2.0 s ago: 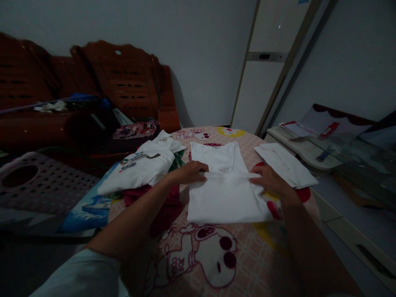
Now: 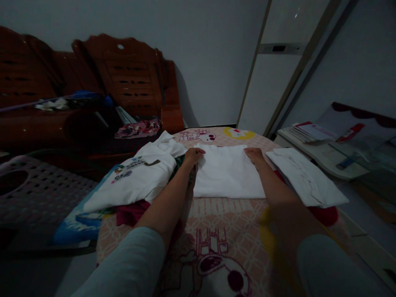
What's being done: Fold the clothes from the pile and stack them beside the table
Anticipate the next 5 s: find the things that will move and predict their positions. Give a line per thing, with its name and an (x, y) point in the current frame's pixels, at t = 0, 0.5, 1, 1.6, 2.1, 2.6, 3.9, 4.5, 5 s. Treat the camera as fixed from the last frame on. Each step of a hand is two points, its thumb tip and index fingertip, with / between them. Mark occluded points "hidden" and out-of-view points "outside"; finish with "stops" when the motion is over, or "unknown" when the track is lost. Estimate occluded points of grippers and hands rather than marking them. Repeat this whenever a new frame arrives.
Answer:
left hand: (201, 156)/(204, 153) (199, 157)/(200, 152) (200, 173)/(198, 164) (206, 193)/(202, 170) (199, 193)/(201, 179) (210, 184)/(209, 167) (217, 165)/(217, 156) (198, 154)/(192, 146) (202, 152)/(196, 147)
right hand: (246, 152)/(243, 152) (243, 155)/(241, 149) (263, 182)/(261, 178) (267, 192)/(262, 180) (265, 192)/(260, 183) (258, 183)/(255, 175) (233, 165)/(237, 156) (244, 156)/(246, 154) (243, 152)/(246, 150)

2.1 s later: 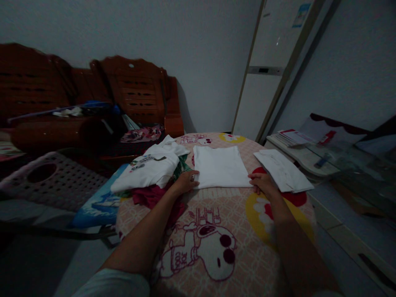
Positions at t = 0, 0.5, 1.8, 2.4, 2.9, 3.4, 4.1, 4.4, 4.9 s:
left hand: (198, 184)/(199, 174) (206, 175)/(205, 162) (212, 163)/(212, 156) (197, 154)/(191, 148) (199, 153)/(195, 149) (200, 147)/(200, 143) (195, 171)/(198, 170) (194, 174)/(200, 171) (193, 175)/(199, 173)
right hand: (250, 182)/(247, 177) (245, 175)/(243, 169) (226, 163)/(230, 157) (235, 156)/(237, 155) (235, 153)/(237, 152) (240, 147)/(241, 143) (249, 170)/(247, 167) (250, 170)/(245, 169) (244, 173)/(246, 170)

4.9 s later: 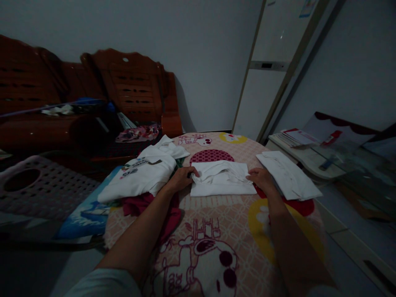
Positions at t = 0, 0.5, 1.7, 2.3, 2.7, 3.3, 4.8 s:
left hand: (191, 181)/(198, 177) (189, 183)/(197, 182) (220, 175)/(224, 169) (219, 176)/(223, 171) (221, 178)/(225, 167) (224, 180)/(226, 172) (224, 180)/(226, 172)
right hand: (246, 178)/(248, 175) (250, 178)/(248, 173) (232, 176)/(229, 179) (232, 173)/(228, 173) (227, 176)/(226, 171) unknown

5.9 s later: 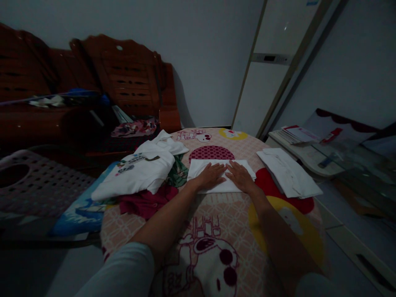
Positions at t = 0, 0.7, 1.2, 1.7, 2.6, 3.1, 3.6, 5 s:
plain white shirt: (223, 177) (222, 176) (222, 176) (222, 177) (222, 176) (222, 175) (225, 176) (289, 169)
left hand: (225, 178)/(227, 168) (220, 175)/(220, 165) (220, 175)/(220, 165) (220, 176)/(220, 165) (196, 165)/(192, 169) (197, 167)/(195, 169) (200, 167)/(200, 166) unknown
right hand: (226, 174)/(225, 166) (225, 174)/(226, 165) (226, 175)/(226, 166) (226, 175)/(226, 166) (246, 170)/(247, 171) (248, 171)/(247, 169) (252, 178)/(250, 169) (309, 186)/(314, 184)

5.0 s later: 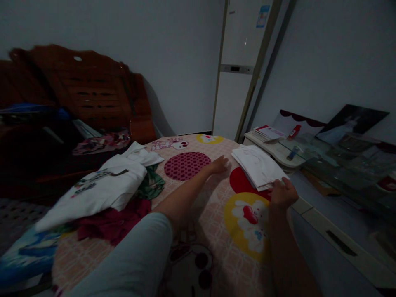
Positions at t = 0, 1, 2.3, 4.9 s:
white printed T-shirt: (102, 186) (101, 185) (194, 175) (195, 187)
right hand: (274, 179)/(280, 176) (200, 181)/(200, 182) (230, 167)/(232, 166) unknown

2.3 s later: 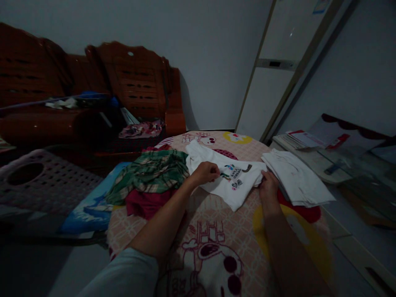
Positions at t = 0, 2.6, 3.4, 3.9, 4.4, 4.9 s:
white printed T-shirt: (227, 174) (235, 187) (220, 160) (221, 158) (225, 173) (227, 184)
left hand: (218, 177)/(219, 177) (223, 171)/(224, 168) (204, 168)/(200, 167) (209, 170)/(214, 156) (201, 177)/(206, 175) (204, 178)/(203, 180)

